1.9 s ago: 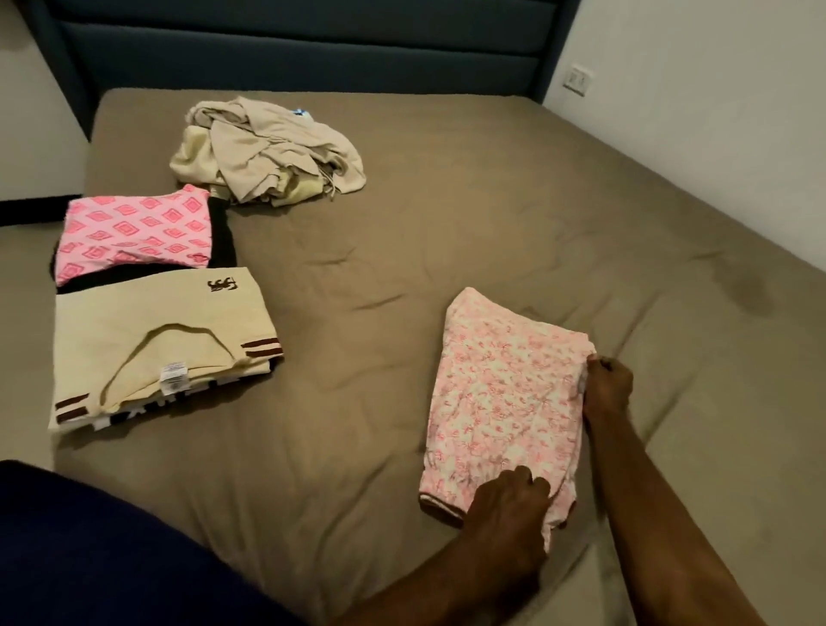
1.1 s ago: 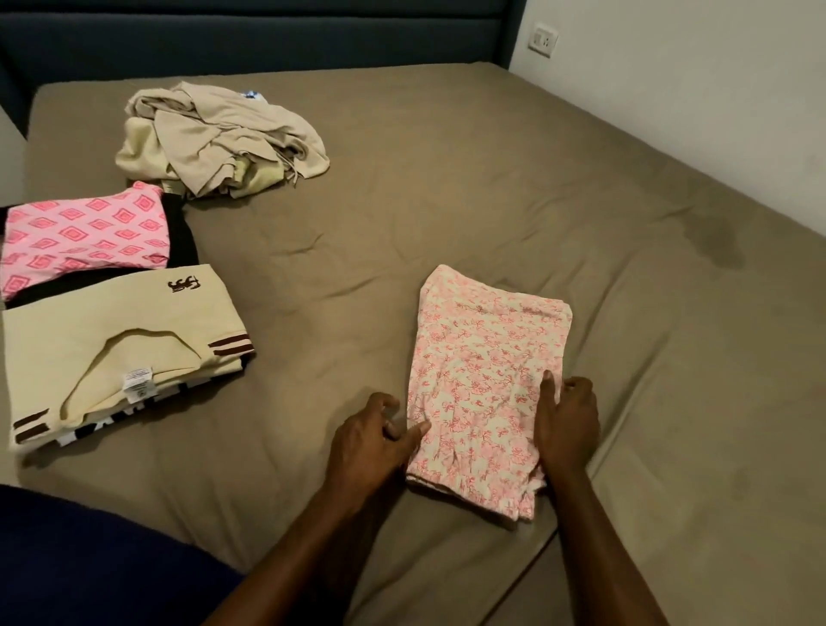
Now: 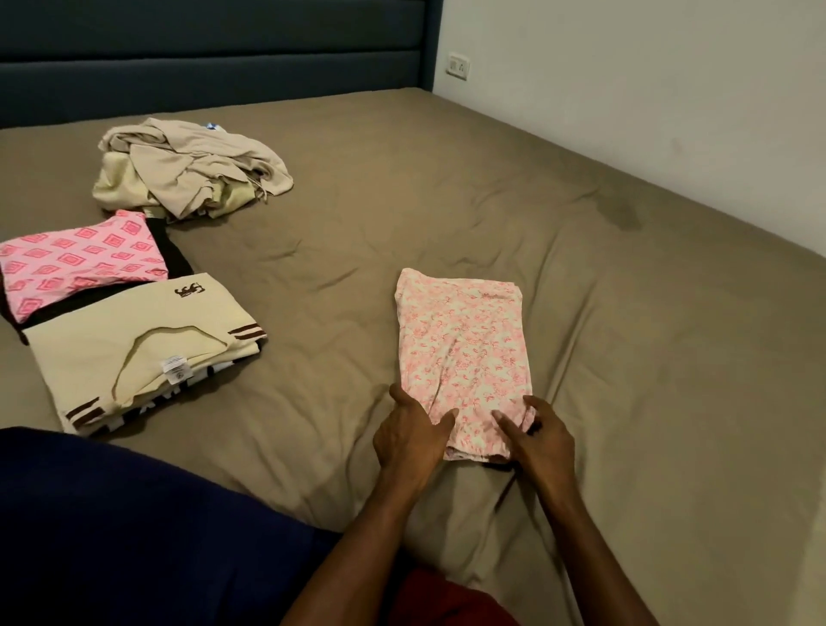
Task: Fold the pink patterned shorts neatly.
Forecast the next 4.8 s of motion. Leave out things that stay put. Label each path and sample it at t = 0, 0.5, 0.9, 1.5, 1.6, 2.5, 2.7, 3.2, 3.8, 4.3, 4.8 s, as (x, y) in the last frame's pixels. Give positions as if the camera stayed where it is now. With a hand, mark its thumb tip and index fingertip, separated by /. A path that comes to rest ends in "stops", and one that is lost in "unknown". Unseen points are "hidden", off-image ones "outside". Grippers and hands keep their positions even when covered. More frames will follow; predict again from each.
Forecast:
pink floral patterned shorts: (463, 364) (468, 367) (465, 371) (463, 371) (463, 371) (463, 371) (463, 371) (464, 372) (462, 315) (458, 320) (439, 378)
left hand: (454, 409)/(401, 392) (453, 448)/(453, 423) (434, 463)/(436, 424) (443, 365)/(431, 333) (436, 356)/(422, 331) (409, 320)/(398, 297) (392, 384)/(401, 338) (421, 426)/(437, 395) (429, 300)/(432, 316) (422, 321)/(417, 328) (385, 391)/(385, 397)
right hand: (497, 417)/(519, 401) (527, 443)/(538, 411) (525, 444)/(519, 460) (481, 354)/(499, 334) (479, 360)/(501, 340) (514, 329)/(522, 312) (534, 391)/(535, 369) (522, 411)/(519, 383) (509, 321)/(499, 317) (494, 320)/(493, 327) (496, 379)/(489, 398)

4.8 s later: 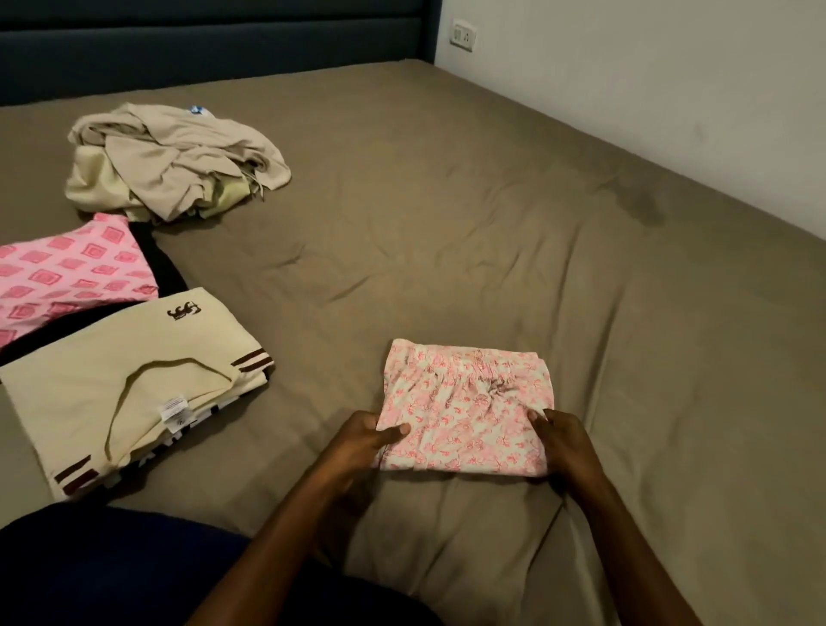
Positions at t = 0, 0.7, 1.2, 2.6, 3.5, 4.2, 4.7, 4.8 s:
pink floral patterned shorts: (466, 409) (469, 416) (466, 414) (481, 410) (461, 426) (455, 425) stops
left hand: (411, 431)/(409, 435) (397, 475)/(382, 462) (352, 457)/(350, 447) (398, 336)/(398, 324) (386, 395)/(378, 406) (400, 431)/(388, 438) (395, 438)/(387, 445) (387, 441)/(380, 446)
right hand: (530, 412)/(522, 433) (555, 485)/(560, 470) (571, 477)/(573, 462) (574, 338)/(569, 336) (548, 408)/(546, 417) (536, 433)/(542, 426) (525, 449)/(530, 440) (526, 447)/(529, 437)

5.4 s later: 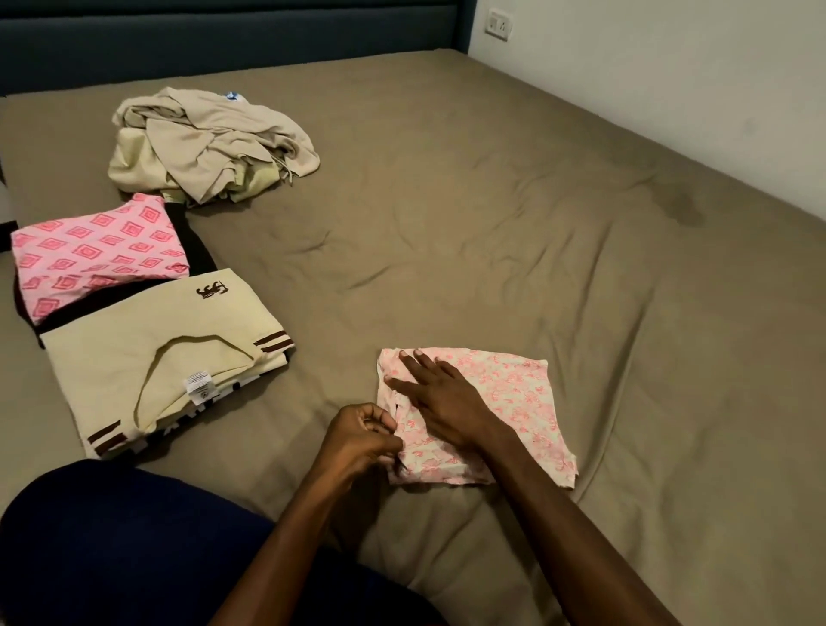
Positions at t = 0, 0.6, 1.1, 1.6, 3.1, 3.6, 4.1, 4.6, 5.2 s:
pink floral patterned shorts: (484, 407) (461, 414) (466, 417) (466, 417) (464, 409) (373, 344) (163, 260) (110, 250) (106, 251)
left hand: (395, 450)/(390, 436) (413, 469)/(391, 444) (410, 404)/(381, 424) (437, 399)/(401, 362) (401, 392)/(413, 387) (302, 329)/(309, 319) (52, 244)/(72, 235) (43, 254)/(44, 253) (87, 237)/(47, 229)
right hand: (418, 398)/(392, 374) (484, 406)/(508, 370) (509, 406)/(531, 369) (498, 397)/(521, 369) (514, 403)/(504, 383) (428, 323)/(412, 295) (224, 239)/(215, 224) (165, 247)/(166, 241) (104, 244)/(123, 219)

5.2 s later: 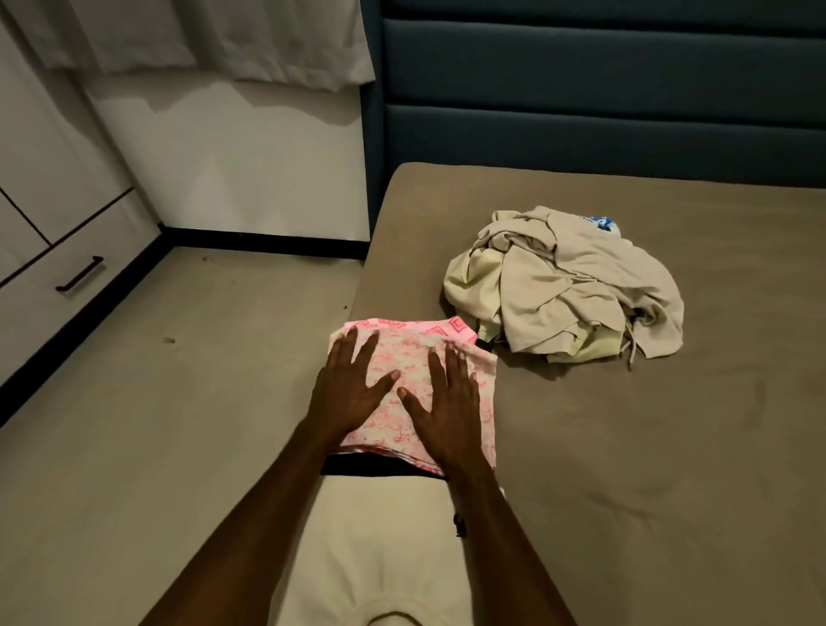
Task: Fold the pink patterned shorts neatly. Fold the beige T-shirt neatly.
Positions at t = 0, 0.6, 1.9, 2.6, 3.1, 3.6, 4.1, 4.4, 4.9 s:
beige T-shirt: (574, 278) (574, 278) (716, 605) outside outside outside outside outside outside
left hand: (396, 370)/(372, 332) (465, 397)/(470, 375) outside outside outside outside outside outside outside
right hand: (406, 386)/(435, 350) (509, 355)/(522, 327) outside outside outside outside outside outside outside

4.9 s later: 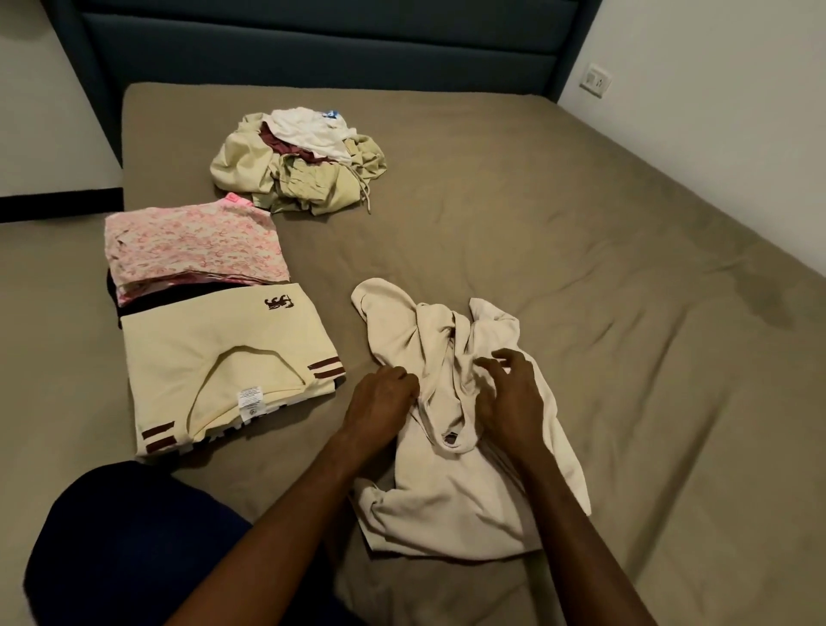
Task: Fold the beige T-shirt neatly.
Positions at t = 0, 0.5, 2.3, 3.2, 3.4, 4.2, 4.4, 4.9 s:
beige T-shirt: (458, 432) (463, 434) (760, 361) (500, 353) (501, 353) (500, 367) (502, 380) (506, 378)
left hand: (402, 409)/(409, 403) (364, 355)/(370, 360) outside (454, 420)/(429, 398) (421, 408)/(416, 398) (392, 421)/(384, 416) (390, 431)/(365, 405) (386, 434)/(379, 421)
right hand: (488, 389)/(479, 369) (547, 356)/(545, 356) outside (550, 414)/(553, 406) (562, 396)/(557, 392) (644, 515)/(641, 493) (655, 549)/(681, 534) (667, 539)/(662, 529)

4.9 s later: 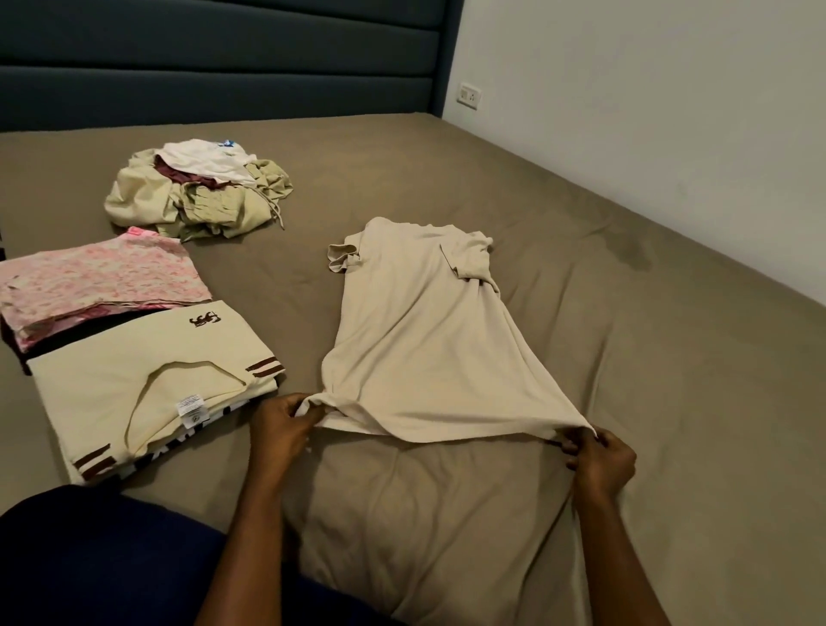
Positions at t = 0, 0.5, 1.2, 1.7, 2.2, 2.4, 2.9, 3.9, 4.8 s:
beige T-shirt: (429, 338) (431, 335) (433, 332) (438, 332) (444, 247) (462, 125) (504, 190) (455, 341) (480, 317)
left hand: (332, 409)/(324, 402) (307, 422)/(311, 416) (277, 410)/(275, 391) (300, 388)/(300, 361) (319, 183)/(324, 171) (332, 11)/outside (304, 178)/(314, 166) (263, 411)/(280, 404) (277, 369)/(291, 365)
right hand: (579, 437)/(575, 432) (610, 429)/(617, 408) (628, 423)/(627, 414) (596, 414)/(596, 400) (573, 238)/(579, 221) (629, 101)/(639, 77) (664, 239)/(690, 217) (606, 409)/(591, 402) (661, 370)/(653, 346)

